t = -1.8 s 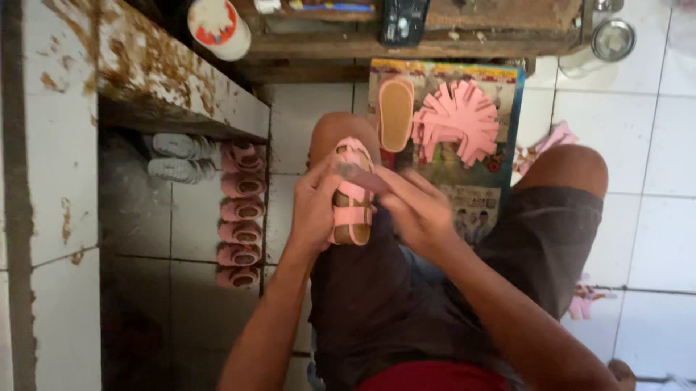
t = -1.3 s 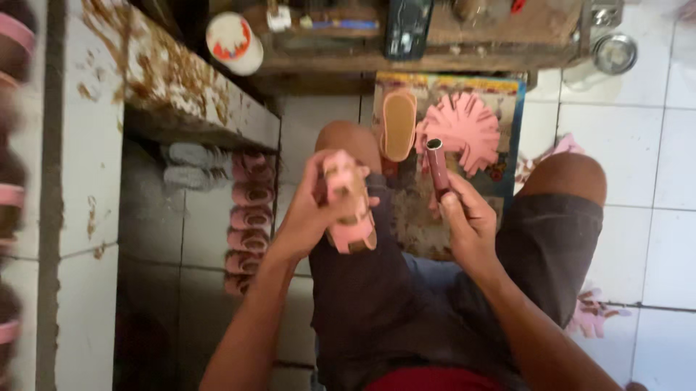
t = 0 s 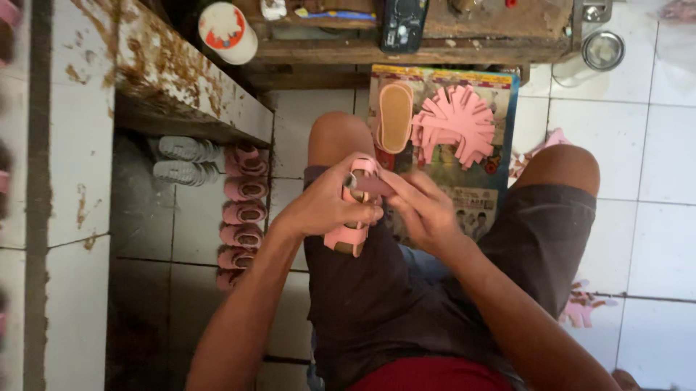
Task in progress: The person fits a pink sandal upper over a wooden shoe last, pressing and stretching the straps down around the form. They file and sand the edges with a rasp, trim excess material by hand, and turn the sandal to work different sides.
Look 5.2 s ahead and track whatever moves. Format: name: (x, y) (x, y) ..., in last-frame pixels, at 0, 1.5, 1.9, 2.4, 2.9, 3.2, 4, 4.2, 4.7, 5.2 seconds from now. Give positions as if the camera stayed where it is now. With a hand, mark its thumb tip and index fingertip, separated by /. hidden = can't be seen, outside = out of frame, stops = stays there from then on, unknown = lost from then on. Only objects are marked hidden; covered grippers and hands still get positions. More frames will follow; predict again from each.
pink strappy sandal on a last: (352, 211) (354, 169) (359, 174) (363, 170) (361, 179) (365, 187) (365, 194) (370, 201) (363, 201) (364, 190)
reddish-brown tubular rasp tool: (371, 185) (399, 167) (400, 171) (367, 190) (393, 181) (385, 190) (394, 191) (378, 206) (391, 198) (403, 193)
left hand: (379, 213)/(382, 177) (374, 200)/(373, 151) (377, 203)/(380, 158) (385, 203)/(391, 155) (379, 205)/(378, 158) (382, 208)/(381, 162) (381, 206)/(380, 160) (379, 211)/(382, 163) (379, 212)/(383, 168) (382, 206)/(384, 158)
right hand: (395, 199)/(388, 173) (417, 188)/(414, 162) (416, 184)/(411, 158) (403, 195)/(400, 169) (408, 190)/(403, 165) (406, 200)/(401, 175) (408, 199)/(402, 173) (411, 212)/(405, 186) (408, 209)/(401, 183) (413, 201)/(409, 174)

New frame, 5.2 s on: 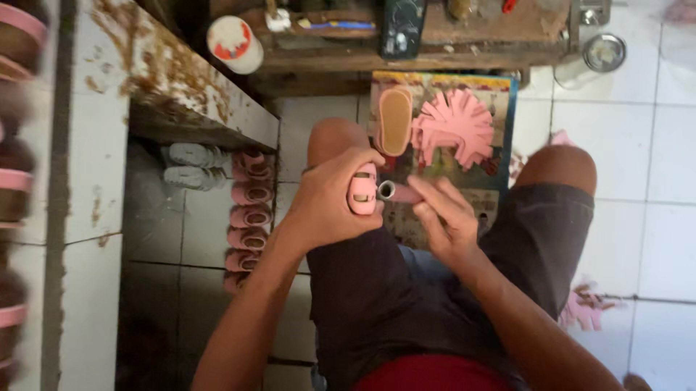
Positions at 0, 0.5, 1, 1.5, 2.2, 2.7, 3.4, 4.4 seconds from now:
pink strappy sandal on a last: (363, 190) (438, 232) (386, 204) (380, 199) (378, 203) (381, 202) (346, 183) (348, 184)
reddish-brown tubular rasp tool: (402, 193) (418, 150) (436, 162) (420, 220) (420, 218) (427, 235) (374, 211) (381, 209)
left hand: (380, 206)/(381, 160) (444, 254)/(454, 200) (370, 169)/(386, 162) (365, 164)/(373, 160) (362, 167)/(372, 161) (364, 165)/(374, 159) (345, 161)/(322, 138) (345, 162)/(326, 139)
right hand: (412, 201)/(408, 175) (424, 197)/(415, 181) (443, 189)/(442, 157) (434, 225)/(428, 203) (437, 227)/(433, 206) (433, 235)/(431, 215) (397, 219)/(391, 196) (400, 213)/(391, 192)

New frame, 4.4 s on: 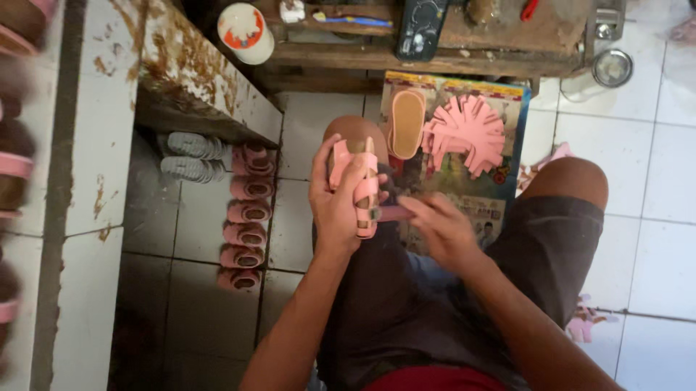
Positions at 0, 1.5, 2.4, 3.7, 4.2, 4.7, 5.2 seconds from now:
pink strappy sandal on a last: (359, 186) (363, 199) (359, 200) (433, 225) (397, 205) (287, 209) (243, 189)
reddish-brown tubular rasp tool: (391, 213) (368, 179) (386, 180) (482, 277) (468, 252) (445, 187) (446, 199)
left hand: (358, 163)/(338, 137) (366, 175)/(356, 141) (359, 177)/(349, 148) (363, 167)/(446, 178) (404, 225)/(359, 175) (272, 228)/(257, 182) (237, 169)/(236, 180)
right hand: (410, 218)/(403, 196) (404, 197)/(400, 171) (408, 190)/(402, 166) (442, 249)/(465, 224) (438, 233)/(450, 209) (433, 201)/(434, 190) (431, 205)/(437, 190)

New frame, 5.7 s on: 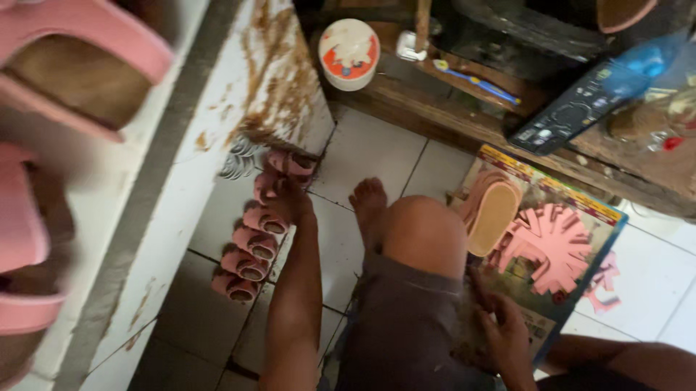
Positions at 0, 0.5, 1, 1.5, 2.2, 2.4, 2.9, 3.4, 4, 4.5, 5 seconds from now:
reddish-brown tubular rasp tool: (480, 291) (463, 281) (462, 272) (467, 278) (474, 294) stops
pink sole with tan center: (493, 218) (493, 218) (496, 223) (479, 210) (587, 256) (639, 262) outside outside outside outside outside
pink oval sole: (624, 13) (624, 13) (624, 13) (624, 13) outside outside (455, 123) (449, 124) (462, 125) (412, 285) (391, 358)
left hand: (285, 168)/(276, 177) (295, 167)/(286, 172) (523, 222)/(542, 185) (495, 206)/(520, 158) outside outside (468, 151)/(462, 131) (456, 141)/(452, 140) (463, 139)/(464, 139) (397, 281)/(376, 290) (355, 378)/(338, 341)
right hand: (476, 301)/(487, 282) (470, 302)/(484, 286) (479, 293)/(509, 270) (496, 296)/(516, 270) (599, 292)/(625, 265) (650, 290)/(647, 265) outside outside outside (545, 218)/(542, 198) (439, 258)/(436, 232)

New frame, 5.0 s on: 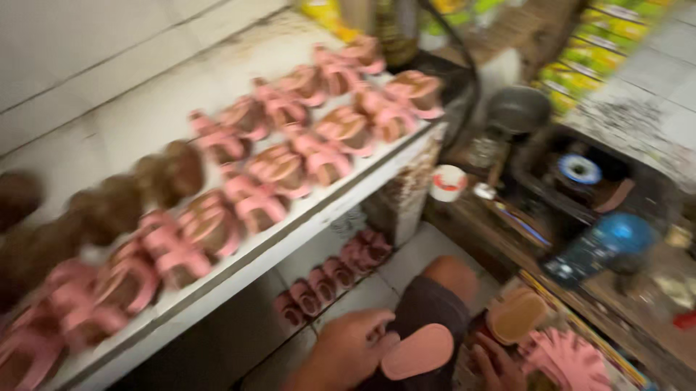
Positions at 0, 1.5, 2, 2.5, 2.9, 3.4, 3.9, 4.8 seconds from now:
pink oval sole: (418, 351) hidden (401, 347) (401, 347) (401, 347) (401, 347) (464, 361) outside
dark brown wooden shoe last: hidden hidden hidden hidden (480, 373) (465, 354) stops
left hand: (391, 341)/(386, 319) outside unknown

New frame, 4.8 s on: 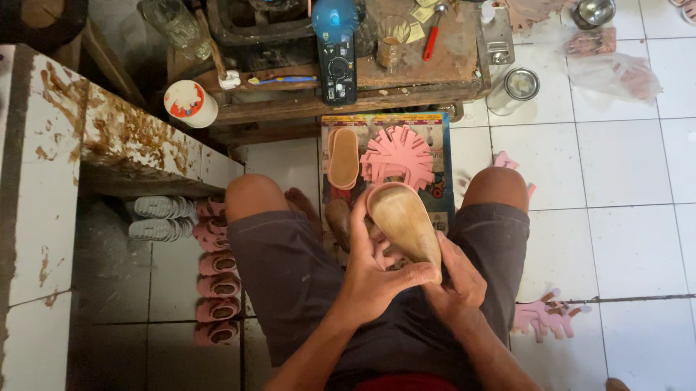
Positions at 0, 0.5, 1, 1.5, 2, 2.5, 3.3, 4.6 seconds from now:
pink oval sole: (383, 206) (402, 245) (420, 282) (390, 252) hidden hidden (383, 170) hidden
light brown wooden shoe last: (406, 226) (387, 220) (424, 305) (395, 266) (413, 200) (406, 177) (400, 189) (394, 224)
flat pink fringed upper with tan underside: (398, 155) (398, 155) (398, 155) (398, 155) (395, 149) (452, 107) (451, 191) (468, 198)
left hand: (429, 272)/(375, 191) (397, 239)/(361, 194) (425, 350)/(418, 257) (402, 292)/(381, 232) (427, 228)/(419, 175) (426, 194)/(408, 149) (421, 238)/(372, 145) (412, 248)/(382, 186)
right hand: (420, 261)/(443, 234) (401, 264)/(423, 232) (451, 278)/(409, 258) (395, 195)/(396, 177) (393, 152)/(395, 142) (461, 115)/(451, 121) (453, 223)/(455, 197) (469, 228)/(465, 220)

